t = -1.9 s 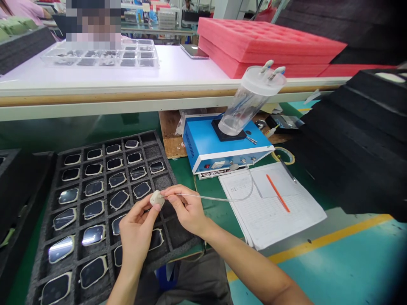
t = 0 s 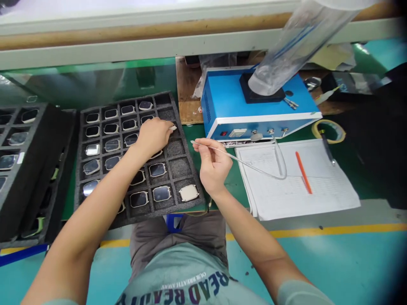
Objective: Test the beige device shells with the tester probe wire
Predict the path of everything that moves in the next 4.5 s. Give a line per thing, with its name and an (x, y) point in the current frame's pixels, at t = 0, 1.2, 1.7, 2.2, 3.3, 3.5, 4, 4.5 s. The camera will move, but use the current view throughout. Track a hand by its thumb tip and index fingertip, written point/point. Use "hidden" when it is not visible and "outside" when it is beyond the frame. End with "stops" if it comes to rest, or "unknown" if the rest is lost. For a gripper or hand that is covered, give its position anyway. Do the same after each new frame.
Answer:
tester probe wire: (261, 172) (240, 172) (239, 172) (240, 172) (244, 171) (245, 170) (244, 171) (241, 166)
beige device shell: (172, 128) (165, 151) (166, 151) (166, 151) (168, 149) (167, 149) (167, 149) (169, 147)
left hand: (173, 129)/(173, 130) (171, 156)/(161, 155) (172, 156)/(161, 156) (172, 157)/(162, 155) (172, 154)/(161, 153) (172, 154)/(161, 153) (172, 153)/(161, 153) (172, 150)/(160, 149)
right hand: (202, 146)/(198, 143) (187, 154)/(182, 151) (187, 154)/(182, 151) (187, 155)/(182, 153) (185, 152)/(180, 151) (184, 152)/(179, 150) (184, 152)/(179, 151) (183, 147)/(178, 147)

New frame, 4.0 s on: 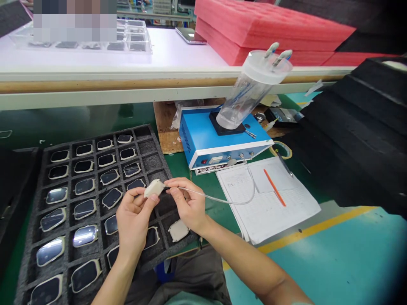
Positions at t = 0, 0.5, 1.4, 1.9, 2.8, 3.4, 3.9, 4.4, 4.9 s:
tester probe wire: (234, 203) (230, 198) (230, 197) (244, 204) (238, 210) (229, 207) stops
beige device shell: (155, 189) (156, 185) (156, 185) (174, 204) (166, 204) stops
beige device shell: (151, 237) (151, 237) (151, 237) (152, 224) (153, 200) stops
left hand: (160, 192)/(148, 191) (160, 189)/(146, 187) (159, 189)/(146, 187) (170, 205)/(171, 197) (157, 201)/(150, 190) (155, 202)/(144, 199) stops
right hand: (173, 189)/(167, 188) (172, 184)/(166, 184) (171, 185)/(166, 183) (191, 182)/(185, 181) (173, 199)/(167, 197) stops

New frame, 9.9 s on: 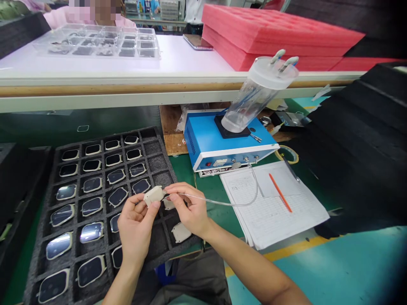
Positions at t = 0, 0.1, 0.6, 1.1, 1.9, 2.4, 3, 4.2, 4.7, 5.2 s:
tester probe wire: (237, 205) (237, 205) (236, 205) (240, 216) (241, 217) (236, 219) (234, 208) (256, 224) (257, 234) (253, 231)
beige device shell: (169, 203) (169, 203) (169, 203) (169, 203) (169, 203) (169, 203) (169, 203) (167, 194) (176, 196) (176, 196)
beige device shell: (154, 196) (154, 196) (153, 197) (156, 202) (159, 205) (157, 206) (155, 205) (150, 206) (169, 202) (171, 201)
left hand: (159, 200)/(146, 196) (160, 200)/(146, 196) (160, 200)/(146, 194) (161, 203)/(153, 195) (166, 208)/(160, 196) (163, 208)/(156, 204) (168, 206)/(161, 198) (176, 199)/(169, 196) (163, 190)/(167, 193) (173, 196)/(170, 196)
right hand: (172, 195)/(165, 195) (172, 195)/(165, 195) (172, 195)/(165, 195) (177, 195)/(170, 193) (169, 203)/(166, 198) (170, 199)/(172, 194) (173, 187)/(172, 186) (193, 197)/(195, 193) (188, 209)/(189, 206) (190, 207)/(190, 205)

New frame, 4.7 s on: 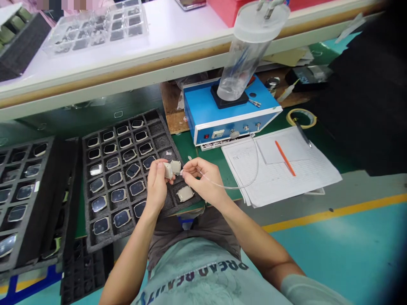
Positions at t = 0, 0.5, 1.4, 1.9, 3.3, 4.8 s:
tester probe wire: (239, 187) (237, 186) (239, 180) (232, 178) (222, 169) (229, 168)
beige device shell: (168, 170) (170, 169) (173, 172) (162, 164) (172, 162) (169, 160)
left hand: (161, 160)/(167, 164) (169, 165)/(169, 166) (175, 168)/(176, 171) (161, 162)/(161, 160) (175, 167)/(172, 158) (173, 164)/(169, 156)
right hand: (183, 173)/(184, 171) (185, 172)/(184, 170) (176, 178)/(182, 169) (186, 154)/(181, 145) (181, 162)/(177, 160) (177, 159)/(172, 158)

